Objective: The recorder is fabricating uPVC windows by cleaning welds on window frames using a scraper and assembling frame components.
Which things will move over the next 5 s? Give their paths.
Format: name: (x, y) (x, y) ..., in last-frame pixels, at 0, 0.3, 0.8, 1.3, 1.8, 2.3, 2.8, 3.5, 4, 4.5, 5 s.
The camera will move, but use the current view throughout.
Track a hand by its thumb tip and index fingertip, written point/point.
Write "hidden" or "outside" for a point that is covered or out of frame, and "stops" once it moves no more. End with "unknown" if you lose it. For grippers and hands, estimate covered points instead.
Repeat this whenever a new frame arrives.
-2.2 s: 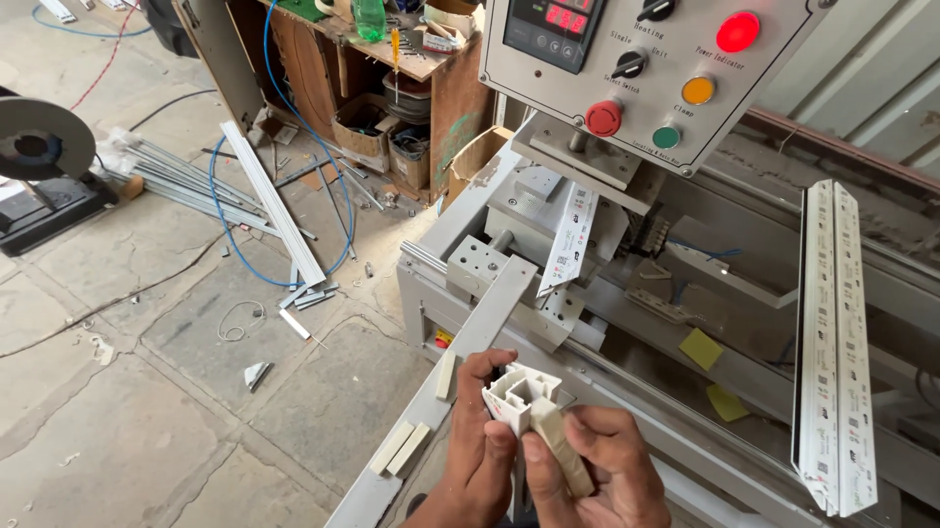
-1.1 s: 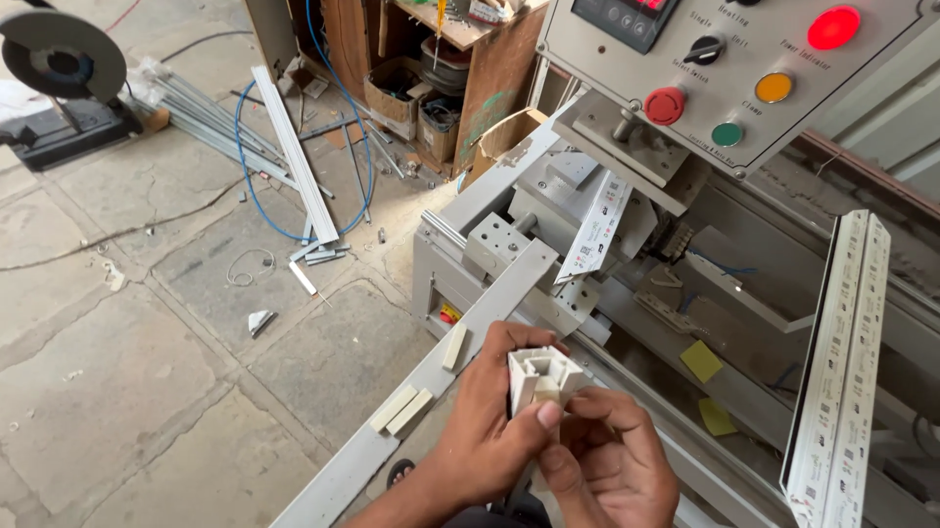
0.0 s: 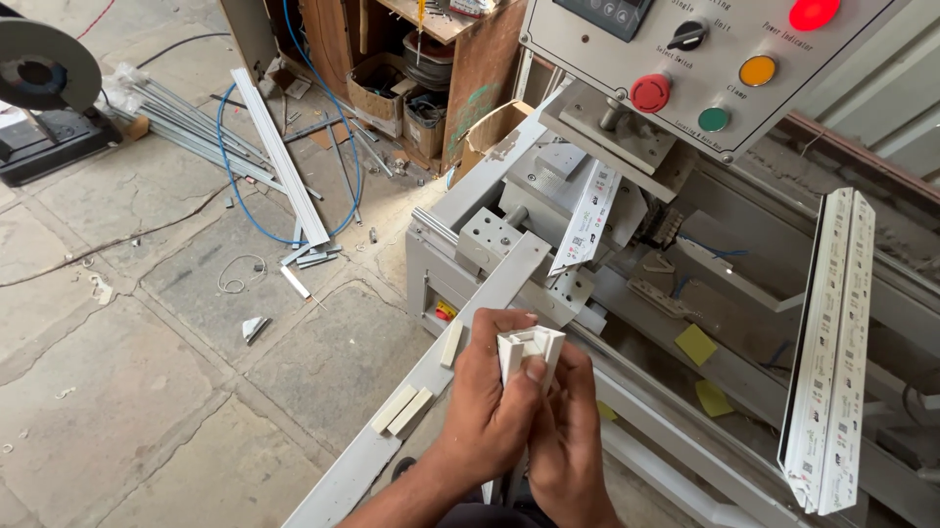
white mitred uPVC profile: (526, 370) (522, 375) (524, 405) (506, 416) (265, 397) (264, 439) (387, 366) (491, 254) (514, 218) (524, 225) (524, 225)
white mitred uPVC profile: (586, 219) (586, 219) (586, 219) (586, 219) (586, 219) (586, 219) (586, 219) (586, 219) (592, 232) (676, 327) (739, 323)
small cream insert block: (533, 367) (524, 357) (520, 359) (492, 392) (174, 413) (162, 465) (308, 314) hidden hidden hidden hidden
small cream insert block: (451, 343) (451, 343) (451, 343) (451, 343) (451, 343) (484, 342) (550, 364) (592, 284) (646, 313) (727, 359) (866, 436)
left hand: (532, 357)/(528, 321) (525, 357)/(522, 320) (521, 376)/(517, 318) (491, 405)/(489, 335) (185, 398)/(138, 345) (159, 436)/(126, 392) (309, 308)/(277, 274) (493, 287)/(477, 272) (501, 276)/(480, 248) (593, 307)/(609, 250) (694, 405)/(714, 358)
right hand: (536, 387)/(535, 351) (529, 384)/(530, 334) (523, 385)/(512, 349) (505, 421)/(499, 355) (478, 375)/(489, 359) (482, 338)/(481, 326) (532, 364)/(513, 346) (556, 287)/(561, 288) (587, 283)/(576, 293) (656, 434)/(641, 436) (813, 435)/(779, 414)

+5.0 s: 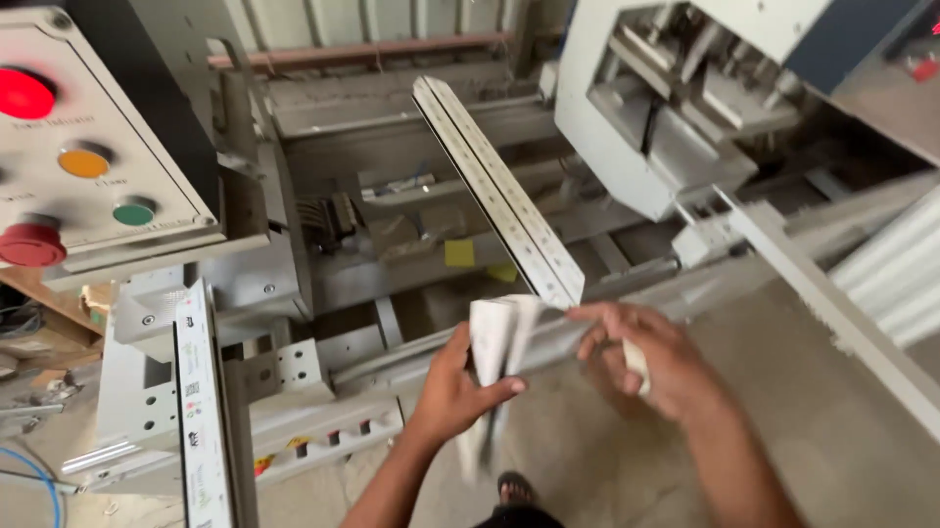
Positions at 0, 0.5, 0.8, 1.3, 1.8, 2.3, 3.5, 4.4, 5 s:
white mitred uPVC profile: (495, 367) (591, 317) (595, 321) (588, 329) (585, 329) (632, 344) (627, 355) (664, 346) (644, 347)
small cream insert block: (636, 367) (626, 396) (626, 379) (620, 390) (606, 371) (666, 374) (612, 386) (611, 365) (598, 359)
left hand: (528, 390)/(502, 325) (588, 358)/(547, 308) (599, 353)/(548, 305) (583, 351)/(530, 310) (560, 308)/(516, 303) (581, 336)/(495, 323) (634, 361)/(578, 344) (620, 361)/(594, 333) (613, 360)/(583, 322)
right hand: (599, 330)/(570, 326) (586, 385)/(588, 353) (593, 374)/(591, 338) (584, 393)/(594, 358) (577, 394)/(583, 359) (656, 384)/(613, 336) (601, 399)/(595, 393) (613, 367)/(562, 335) (594, 370)/(563, 336)

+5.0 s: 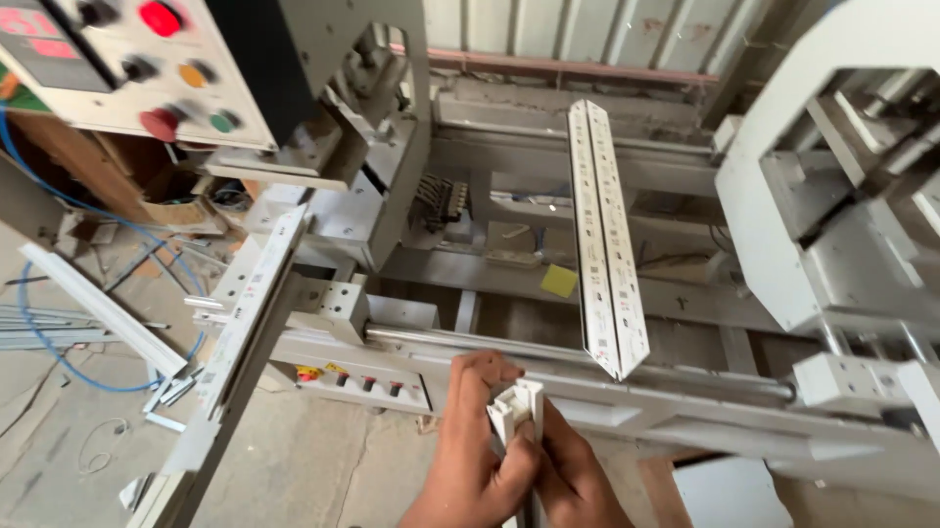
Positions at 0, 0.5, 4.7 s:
small cream insert block: (150, 500) (150, 500) (171, 471)
small cream insert block: (167, 500) (167, 500) (183, 472)
left hand: (521, 430)/(509, 374) (524, 364)/(516, 326) (191, 468)/(141, 449)
right hand: (528, 441)/(519, 391) (529, 406)/(506, 394) unknown

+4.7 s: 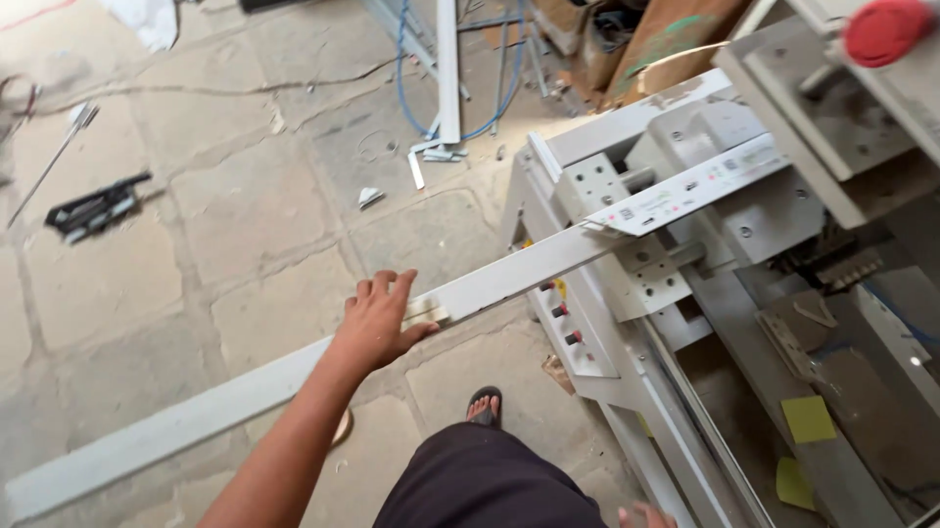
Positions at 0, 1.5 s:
small cream insert block: (419, 307) outside
small cream insert block: (426, 318) outside
left hand: (438, 328)/(417, 276) outside/(824, 526)

